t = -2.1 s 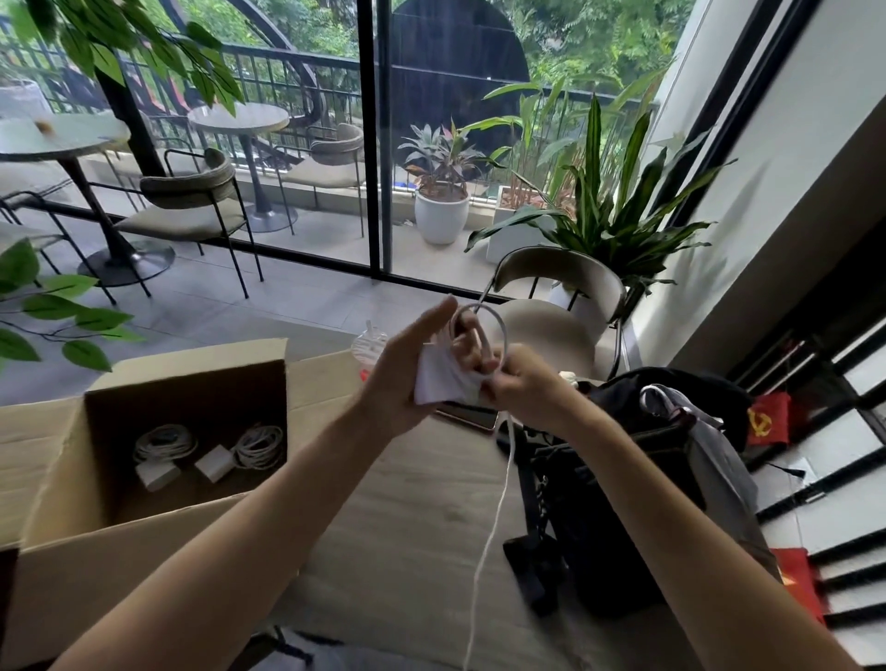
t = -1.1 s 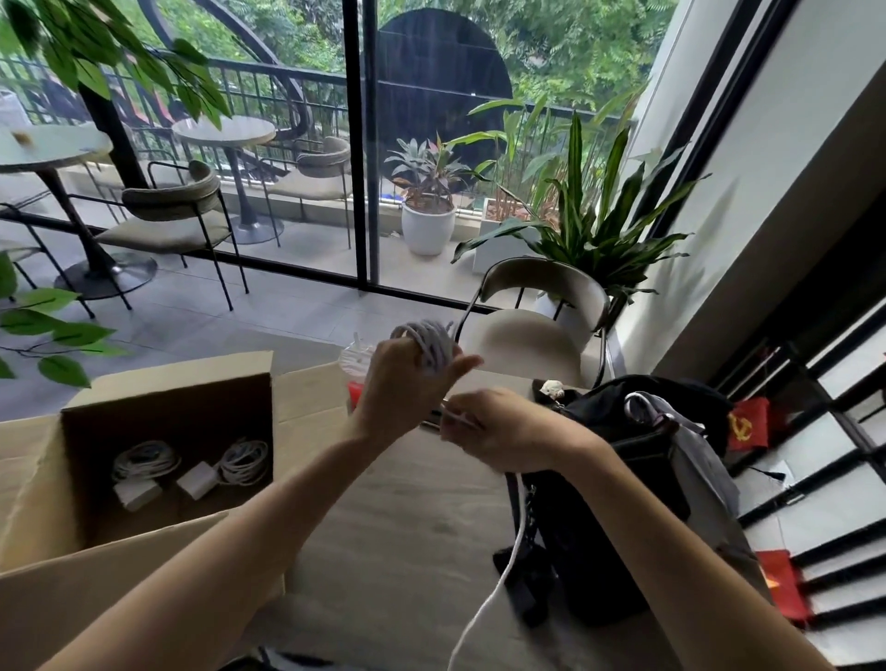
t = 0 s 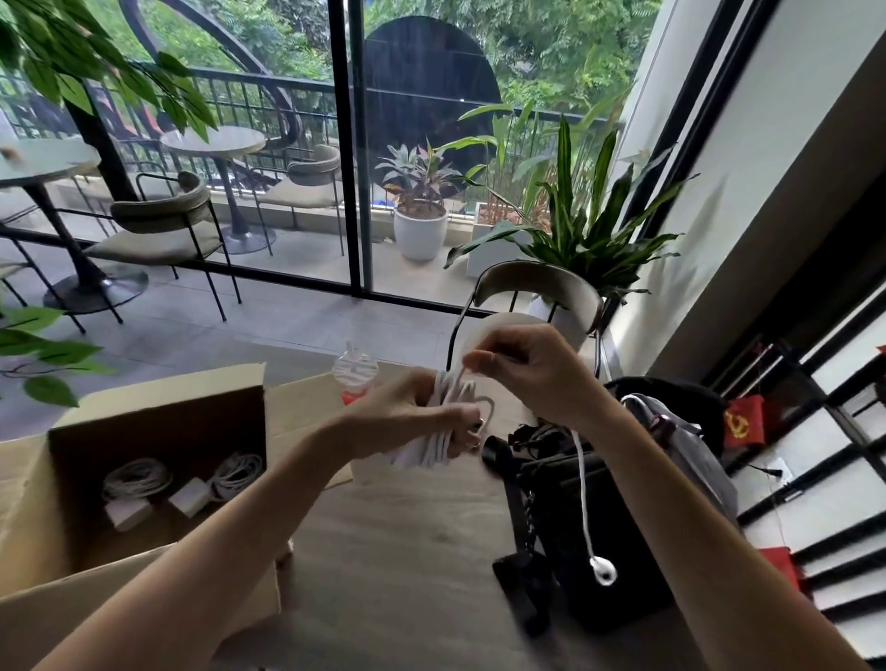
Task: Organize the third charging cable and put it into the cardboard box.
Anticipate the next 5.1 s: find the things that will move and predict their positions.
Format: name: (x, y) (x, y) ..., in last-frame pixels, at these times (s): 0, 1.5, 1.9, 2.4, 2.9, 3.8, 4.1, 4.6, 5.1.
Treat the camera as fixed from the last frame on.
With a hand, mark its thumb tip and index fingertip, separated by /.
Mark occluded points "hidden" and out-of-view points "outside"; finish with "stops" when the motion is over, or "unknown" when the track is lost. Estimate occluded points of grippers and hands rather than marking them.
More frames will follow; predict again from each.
white charger with cable: (440, 426) (423, 369) (430, 375) (433, 388) (441, 410) (463, 419) (446, 419) (429, 385) (441, 401)
left hand: (477, 400)/(475, 417) (469, 382)/(426, 398) (470, 391)/(455, 393) (475, 397)/(467, 390) (479, 420)/(481, 413) (492, 450)/(493, 431) (477, 432)/(491, 408) (451, 372)/(455, 356) (453, 357)/(466, 373)
right hand: (461, 353)/(469, 372) (459, 415)/(454, 431) (482, 391)/(470, 392) (483, 387)/(479, 389) (478, 372)/(487, 404) (493, 332)/(507, 349) (517, 345)/(523, 341) (537, 349)/(530, 346) (528, 339)/(521, 332)

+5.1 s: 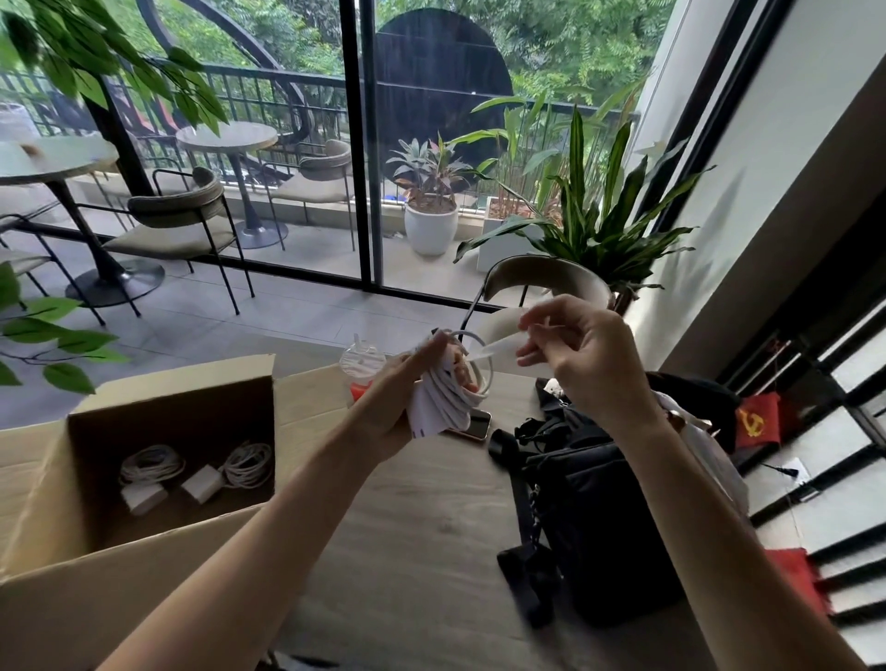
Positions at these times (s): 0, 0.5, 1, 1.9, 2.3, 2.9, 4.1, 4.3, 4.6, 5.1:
white charger with cable: (443, 390) (448, 384) (459, 402) (471, 413) (464, 404) (466, 409) (456, 418) stops
left hand: (455, 345)/(468, 363) (458, 349)/(472, 359) (464, 364)/(493, 362) (473, 388)/(488, 392) (468, 373)/(490, 374) (471, 379)/(485, 390) (465, 357)/(490, 383) (460, 352)/(488, 377) (461, 362)/(487, 383) (470, 367)/(490, 387)
right hand: (532, 329)/(524, 322) (559, 292)/(553, 303) (509, 329)/(513, 325) (481, 376)/(470, 376) (491, 343)/(472, 359) (475, 374)/(490, 351) (470, 389)/(460, 383) (477, 386)/(466, 387) (470, 396)/(472, 394) (469, 372)/(491, 356)

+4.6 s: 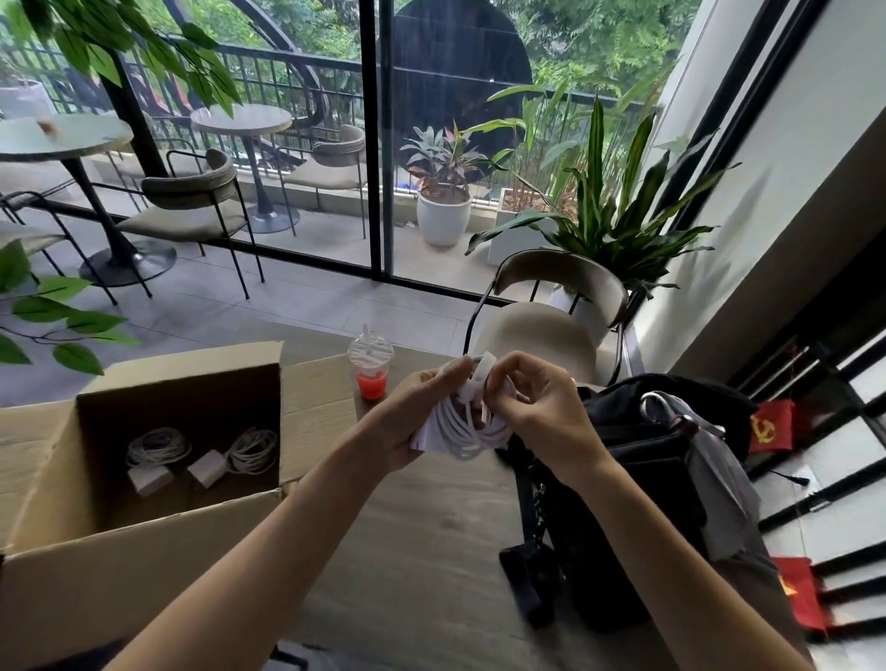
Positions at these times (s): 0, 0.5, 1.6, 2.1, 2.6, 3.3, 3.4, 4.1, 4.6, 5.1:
white charger with cable: (462, 418) (467, 419) (434, 375) (465, 377) (462, 391) (454, 404) (450, 402) (454, 413) (461, 407) (485, 408)
left hand: (473, 360)/(499, 382) (482, 366)/(502, 386) (413, 321)/(425, 339) (446, 335)/(477, 378) (478, 391)/(489, 357) (470, 382)/(481, 365) (463, 384)/(478, 364) (477, 394)/(483, 386) (467, 380)/(482, 364) (489, 385)/(499, 370)
right hand: (480, 395)/(483, 394) (481, 370)/(505, 355) (506, 388)/(485, 391) (498, 379)/(479, 388) (530, 355)/(516, 364) (480, 381)/(472, 385) (476, 381)/(469, 383) (480, 410)/(472, 409) (472, 404)/(473, 350) (488, 395)/(471, 378)

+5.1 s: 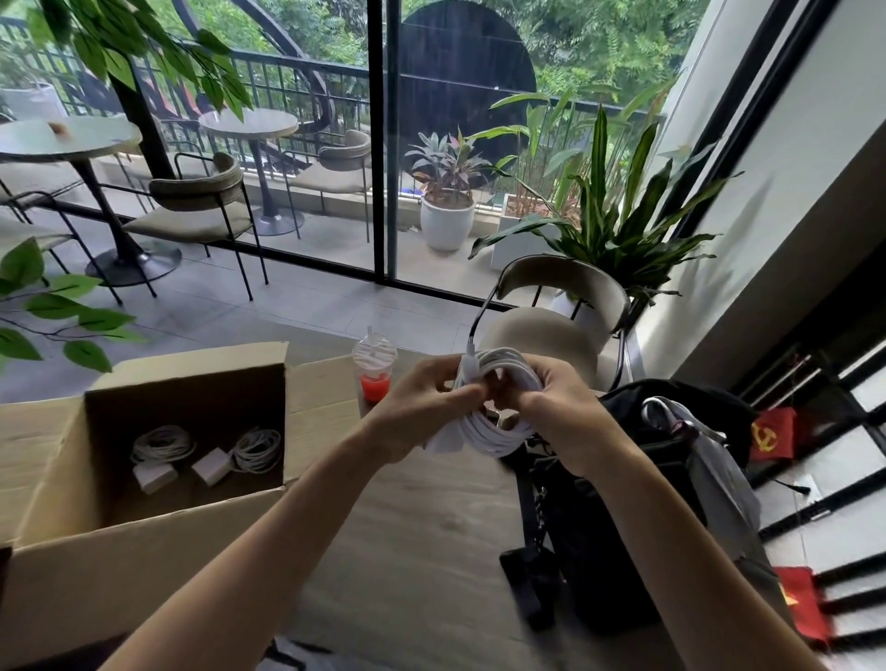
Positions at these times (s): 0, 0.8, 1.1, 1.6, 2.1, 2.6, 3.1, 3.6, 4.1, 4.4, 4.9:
white charger with cable: (490, 408) (493, 420) (500, 456) (502, 424) (485, 442) (484, 439) (485, 438) (359, 391) (161, 409) (156, 452) (166, 499)
left hand: (494, 385)/(504, 371) (492, 390)/(512, 378) (500, 427)/(508, 423) (511, 413)/(506, 387) (496, 408)/(504, 421) (497, 417)/(500, 422) (496, 423)/(500, 412) (361, 354)/(382, 376) (187, 387)/(218, 384) (180, 444)/(181, 455) (183, 494)/(185, 482)
right hand: (493, 396)/(476, 379) (504, 392)/(481, 380) (497, 374)/(489, 375) (503, 346)/(492, 344) (491, 375)/(484, 362) (493, 391)/(482, 376) (481, 396)/(484, 373) (404, 388)/(392, 393) (231, 400)/(222, 411) (210, 465)/(213, 471) (212, 506)/(227, 505)

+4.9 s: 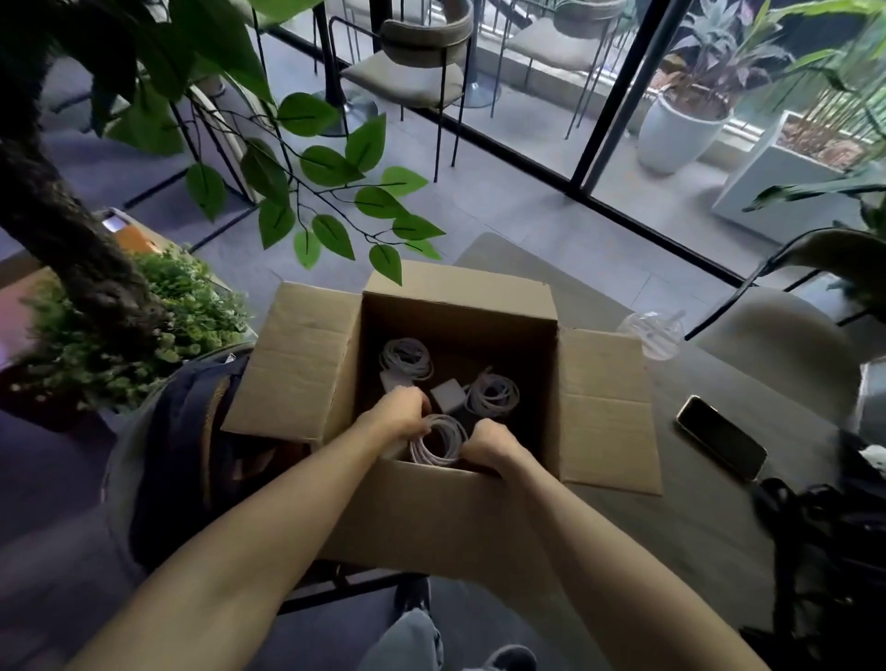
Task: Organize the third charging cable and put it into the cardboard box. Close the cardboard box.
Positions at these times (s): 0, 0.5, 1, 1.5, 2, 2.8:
cardboard box: (450, 422) (450, 422) (448, 436) (443, 419) (450, 389) (452, 410)
left hand: (430, 425)/(428, 408) (322, 331)/(313, 312) (286, 293)/(284, 296) (363, 405)/(344, 366) (359, 369)/(356, 371) (379, 385)/(374, 356)
right hand: (458, 451)/(471, 456) (530, 366)/(529, 378) (622, 343)/(629, 349) (532, 353)/(537, 329) (560, 342)/(548, 310) (535, 382)/(537, 366)

